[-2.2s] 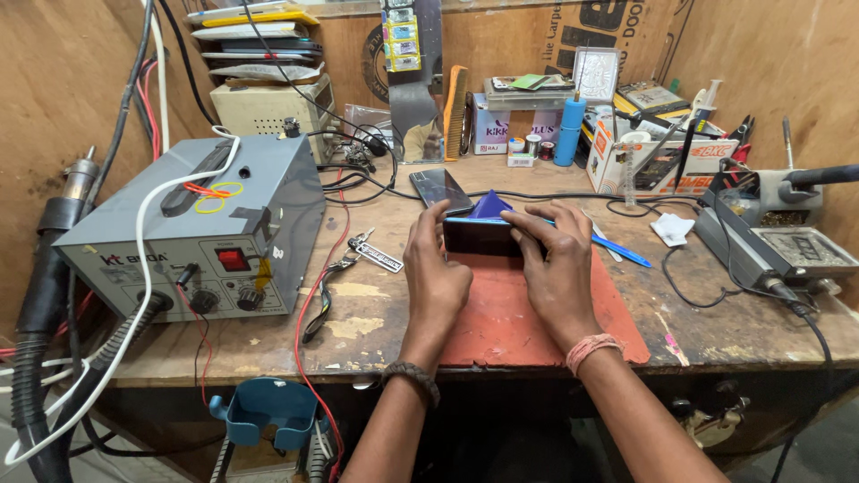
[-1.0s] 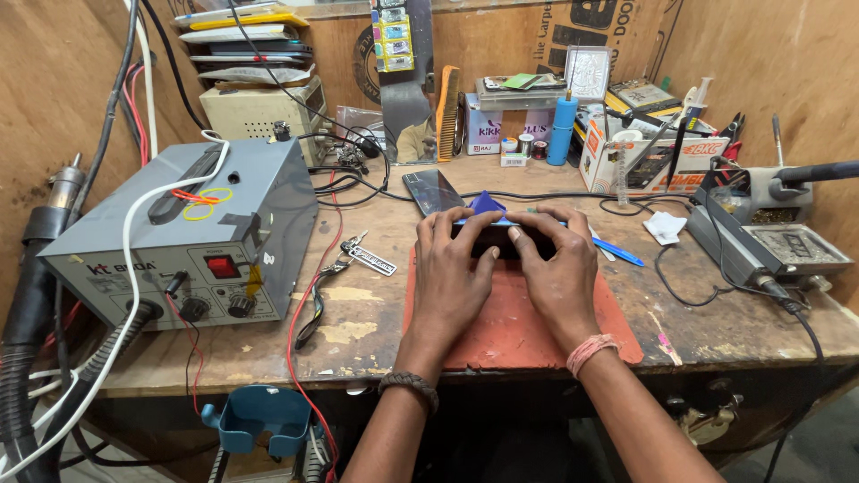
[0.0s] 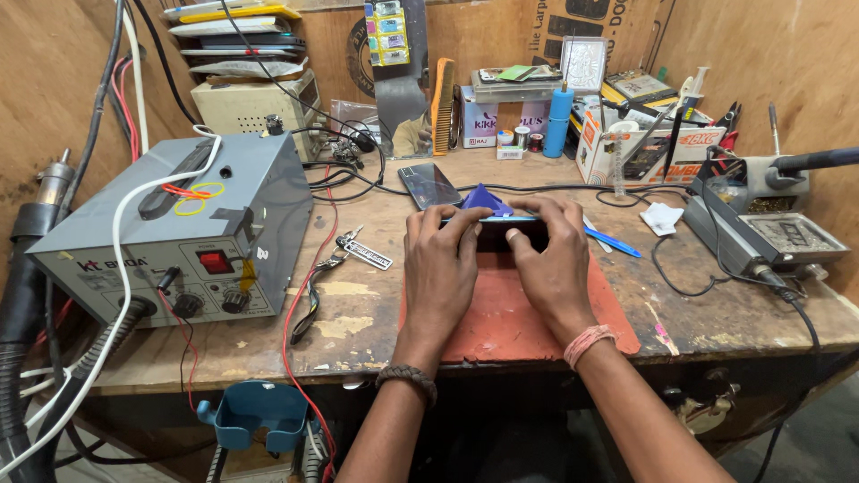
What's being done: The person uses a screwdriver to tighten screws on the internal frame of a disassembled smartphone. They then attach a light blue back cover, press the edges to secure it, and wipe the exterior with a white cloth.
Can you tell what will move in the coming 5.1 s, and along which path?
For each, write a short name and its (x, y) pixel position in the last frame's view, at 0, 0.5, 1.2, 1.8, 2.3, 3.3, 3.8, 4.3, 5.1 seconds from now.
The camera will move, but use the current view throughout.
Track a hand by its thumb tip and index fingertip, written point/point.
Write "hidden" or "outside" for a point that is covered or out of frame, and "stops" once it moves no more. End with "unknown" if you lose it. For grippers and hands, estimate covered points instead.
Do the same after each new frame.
light blue smartphone: (491, 233) (494, 233) (477, 232) (483, 236) (489, 235) (471, 230) (471, 234) (482, 231) (490, 221)
left hand: (477, 226)/(485, 212) (474, 222)/(482, 210) (447, 215)/(407, 188) (419, 230)/(422, 234) (439, 227)/(433, 232) (454, 218)/(435, 194) (454, 221)/(435, 199) (436, 223)/(428, 243) (372, 224)/(381, 237)
right hand: (512, 234)/(520, 203) (513, 233)/(522, 209) (503, 233)/(509, 215) (530, 220)/(521, 210) (560, 208)/(537, 196) (479, 275)/(498, 201) (476, 281)/(492, 203) (480, 276)/(500, 201) (478, 264)/(518, 208)

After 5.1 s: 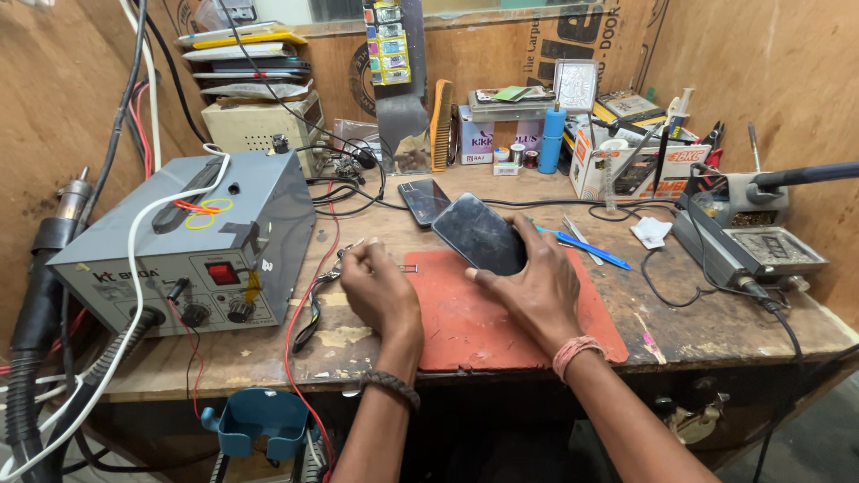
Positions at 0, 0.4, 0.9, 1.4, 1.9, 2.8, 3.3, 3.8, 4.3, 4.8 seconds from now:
SIM card tray: (409, 268) hidden hidden hidden hidden hidden hidden (450, 254) hidden hidden
left hand: (371, 240)/(381, 252) (418, 269)/(408, 260) (418, 274)/(408, 256) (416, 273)/(407, 262) (452, 263)/(434, 259) (448, 266)/(439, 277) (438, 269)/(426, 275) (447, 247)/(448, 247) (438, 247)/(442, 248) (438, 246)/(442, 247)

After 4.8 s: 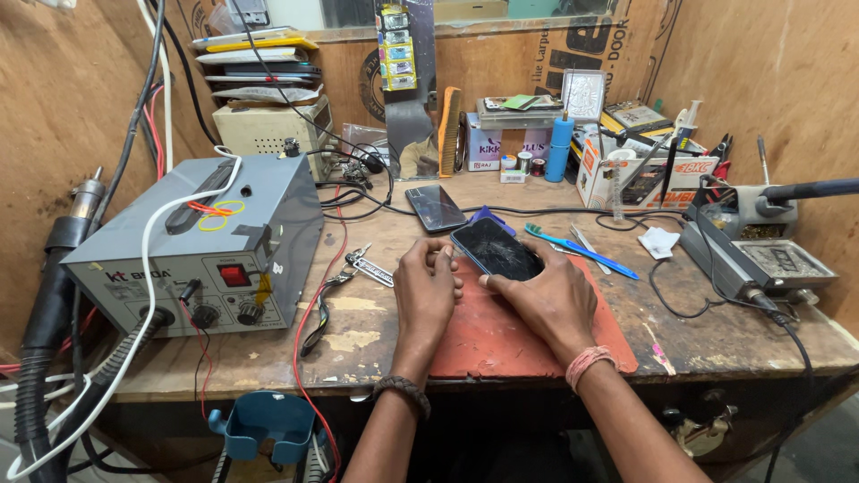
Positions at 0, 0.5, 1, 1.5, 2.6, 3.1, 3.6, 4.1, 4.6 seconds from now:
SIM card tray: hidden hidden (453, 256) (459, 248) (451, 256) (457, 244) (457, 245) (462, 232) hidden
left hand: (449, 249)/(452, 250) (447, 250)/(452, 254) (455, 253)/(446, 250) (457, 248)/(452, 241) (448, 248)/(449, 254) (444, 242)/(453, 233) (451, 244)/(452, 242) (457, 237)/(459, 233) (447, 230)/(453, 205)
right hand: (484, 284)/(524, 239) (485, 288)/(521, 244) (486, 286)/(520, 241) (490, 277)/(533, 238) (486, 288)/(524, 233) (491, 277)/(531, 234) (487, 280)/(528, 231) (491, 270)/(529, 232) (494, 265)/(512, 235)

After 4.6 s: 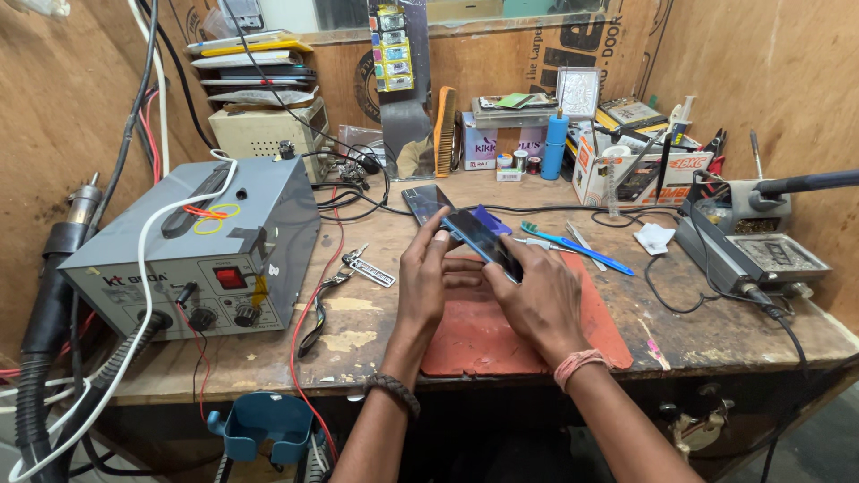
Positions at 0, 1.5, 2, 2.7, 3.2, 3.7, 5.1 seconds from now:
light blue smartphone: (485, 246) (496, 246) (499, 243) (495, 246) (492, 246) (486, 259) (512, 291)
left hand: (441, 232)/(447, 207) (468, 239)/(459, 209) (469, 242)/(457, 208) (468, 240)/(456, 210) (468, 241)/(450, 215) (436, 240)/(456, 252) (505, 321)/(478, 246)
right hand: (488, 266)/(506, 236) (482, 253)/(506, 250) (484, 251)/(513, 245) (481, 255)/(506, 250) (481, 268)/(512, 247) (476, 292)/(508, 244) (647, 255)/(640, 245)

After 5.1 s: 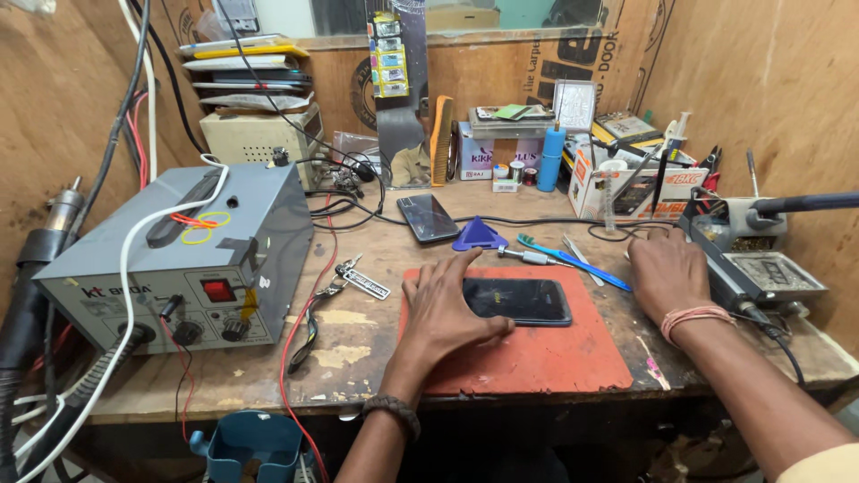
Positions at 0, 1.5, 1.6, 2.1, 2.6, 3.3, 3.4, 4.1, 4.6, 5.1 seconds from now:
light blue smartphone: (510, 301) (513, 298) (513, 298) (512, 298) (512, 287) (514, 286) (513, 286) (515, 270) (519, 272) (500, 275)
small white cloth: hidden (526, 294) (486, 273) (500, 276) (455, 267) (501, 261) (518, 261) (429, 276) (447, 283) (445, 285)
left hand: (503, 332)/(476, 253) (517, 316)/(525, 304) (495, 295)/(487, 288) (504, 301)/(502, 282) (470, 261)/(462, 249) (508, 267)/(505, 254) (524, 266)/(518, 258) (422, 278)/(427, 255) (483, 281)/(472, 262) (485, 288)/(476, 258)
right hand: (645, 265)/(638, 255) (541, 325)/(532, 263) (543, 324)/(535, 264) (545, 326)/(535, 257) (540, 301)/(532, 243) (532, 300)/(535, 257) (531, 298)/(535, 254) (539, 294)/(547, 269) (544, 285)/(555, 265) (518, 286)/(510, 265)

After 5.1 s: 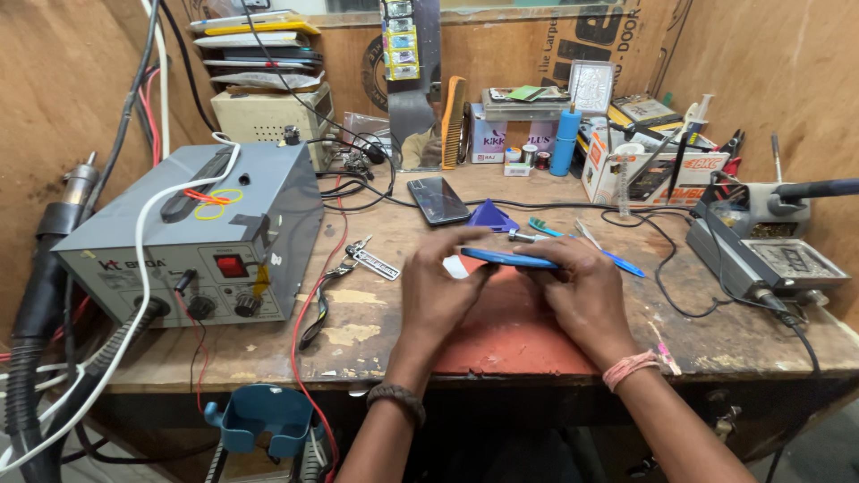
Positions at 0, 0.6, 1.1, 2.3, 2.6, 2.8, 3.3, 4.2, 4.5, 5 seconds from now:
light blue smartphone: (511, 258) (533, 252) (529, 261) (568, 245) (564, 247) (530, 252) (512, 257) stops
small white cloth: (455, 267) (502, 241) (495, 251) (504, 252) (499, 255) (479, 247) (492, 243) (546, 234) (496, 224) (456, 218)
left hand: (495, 271)/(487, 240) (499, 249)/(499, 231) (490, 254)/(490, 243) (485, 250)/(487, 230) (498, 262)/(501, 233) (471, 250)/(481, 228) (470, 245)/(480, 227) (534, 243)/(535, 229) (481, 231)/(476, 224) (438, 231)/(438, 234)
right hand: (529, 270)/(521, 248) (553, 271)/(531, 237) (565, 288)/(525, 246) (558, 255)/(569, 234) (557, 257)/(572, 233) (567, 250)/(579, 226) (545, 271)/(546, 244) (544, 267)/(543, 241) (542, 267)/(543, 245) (550, 264)/(557, 235)

